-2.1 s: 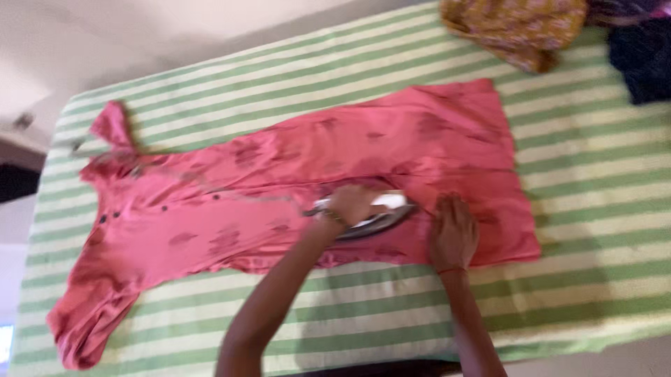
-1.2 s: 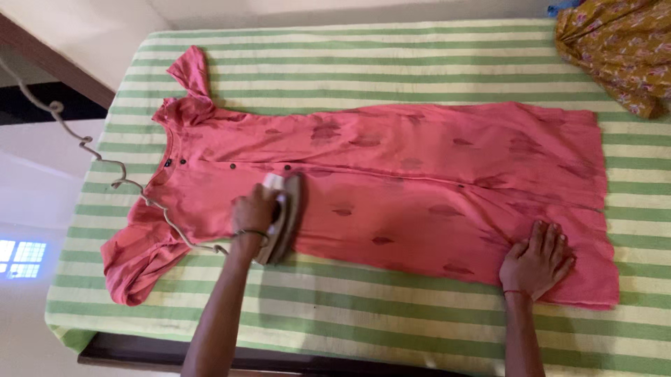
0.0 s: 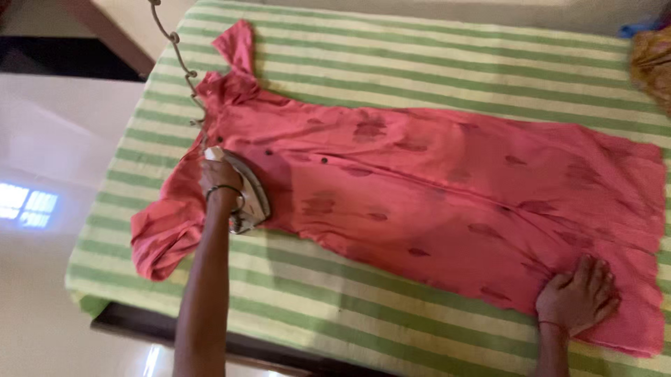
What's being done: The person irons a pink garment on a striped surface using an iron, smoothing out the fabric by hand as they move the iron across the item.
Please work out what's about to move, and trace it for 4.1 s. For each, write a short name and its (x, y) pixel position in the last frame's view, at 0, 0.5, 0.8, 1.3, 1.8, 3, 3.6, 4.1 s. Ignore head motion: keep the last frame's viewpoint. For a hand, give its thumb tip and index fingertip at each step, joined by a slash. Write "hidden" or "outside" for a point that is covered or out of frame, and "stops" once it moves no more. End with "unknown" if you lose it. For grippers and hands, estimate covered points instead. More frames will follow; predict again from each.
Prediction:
white and silver iron: (241, 191) (253, 190) (246, 176) (246, 201) (224, 183) (275, 184) (274, 193) (251, 189)
pink buttoned dress: (398, 194) (398, 194) (398, 194) (398, 194) (398, 194) (398, 194) (398, 194) (413, 202)
left hand: (223, 155)/(212, 165) (235, 157)/(222, 167) (226, 141)/(222, 154) (247, 165)/(247, 165) (157, 194)/(140, 187) (182, 185)/(156, 185) (188, 198)/(166, 196) (156, 203)/(150, 195)
right hand: (567, 272)/(586, 259) (579, 273)/(599, 260) (565, 262)/(586, 246) (260, 215)/(267, 179) (249, 178)/(220, 152) (304, 184)/(275, 157) (287, 194)/(277, 171) (265, 192)/(254, 169)

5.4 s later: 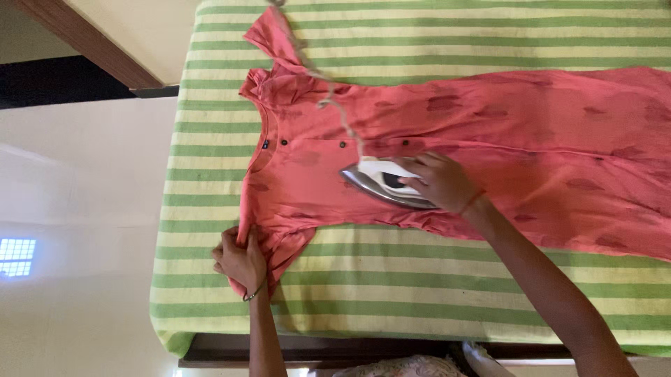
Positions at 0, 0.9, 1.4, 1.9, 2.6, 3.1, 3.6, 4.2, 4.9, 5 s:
white and silver iron: (390, 182) (357, 188) (305, 186) (308, 188) (267, 194) (295, 195) (392, 182) (379, 176) (374, 174) (398, 181)
left hand: (253, 228)/(241, 231) (246, 221)/(219, 222) (232, 225)/(208, 217) (268, 225)/(229, 211) (261, 222)/(211, 220) (255, 229)/(222, 218) (340, 229)/(310, 206) (339, 231)/(334, 205) (341, 232)/(347, 210) (341, 232)/(347, 211)
right hand: (400, 182)/(391, 158) (368, 190)/(355, 166) (311, 187)/(299, 164) (319, 187)/(301, 165) (280, 190)/(260, 175) (308, 193)/(290, 175) (408, 185)/(397, 160) (394, 178)/(386, 153) (388, 177)/(379, 152) (412, 183)/(404, 157)

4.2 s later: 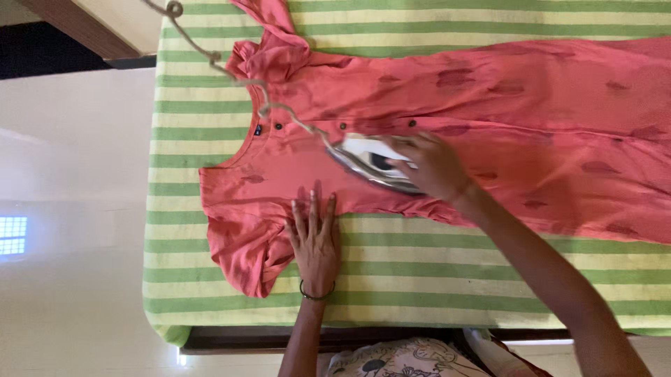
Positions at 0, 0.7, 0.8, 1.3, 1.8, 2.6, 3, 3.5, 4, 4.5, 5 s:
white and silver iron: (377, 162) (372, 160) (397, 166) (473, 164) (342, 163) (360, 160) (364, 169) (419, 167) (310, 180) (349, 172) (305, 176)
pink buttoned dress: (477, 136) (477, 136) (477, 136) (477, 136) (477, 136) (477, 136) (469, 131) (470, 129) (473, 130) (478, 131) (476, 120)
left hand: (336, 222)/(330, 194) (338, 223)/(344, 199) (338, 222)/(344, 200) (339, 217)/(334, 208) (334, 219)/(325, 209) (326, 215)/(321, 210) (321, 216)/(317, 216) (322, 212)/(315, 223) (326, 213)/(318, 228) (320, 220)/(313, 233) (310, 221)/(314, 220)
right hand: (393, 163)/(385, 137) (387, 163)/(377, 135) (413, 168)/(404, 140) (488, 167)/(483, 139) (356, 163)/(340, 141) (375, 163)/(360, 138) (379, 173)/(362, 149) (434, 172)/(424, 147) (326, 180)/(307, 159) (364, 175)/(344, 153) (320, 177)/(297, 157)

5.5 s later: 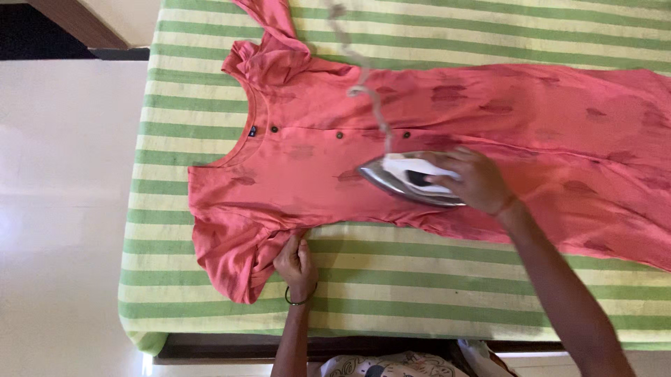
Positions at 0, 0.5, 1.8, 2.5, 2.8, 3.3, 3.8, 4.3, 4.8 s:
white and silver iron: (414, 178) (296, 171) (378, 164) (358, 112) (303, 106) (402, 102) (316, 111) (423, 104) (313, 116)
left hand: (300, 241)/(301, 248) (301, 243)/(302, 230) (312, 233)/(312, 234) (377, 202)/(356, 209) (374, 195)/(356, 206) (374, 197)/(362, 188) (373, 196)/(362, 188) (377, 200)/(366, 191) (377, 208)/(367, 197)
right hand: (427, 181)/(419, 154) (309, 174)/(294, 152) (390, 165)/(379, 138) (372, 107)/(361, 81) (319, 100)/(301, 73) (416, 97)/(408, 67) (330, 104)/(314, 78) (436, 103)/(430, 75) (330, 109)/(312, 85)

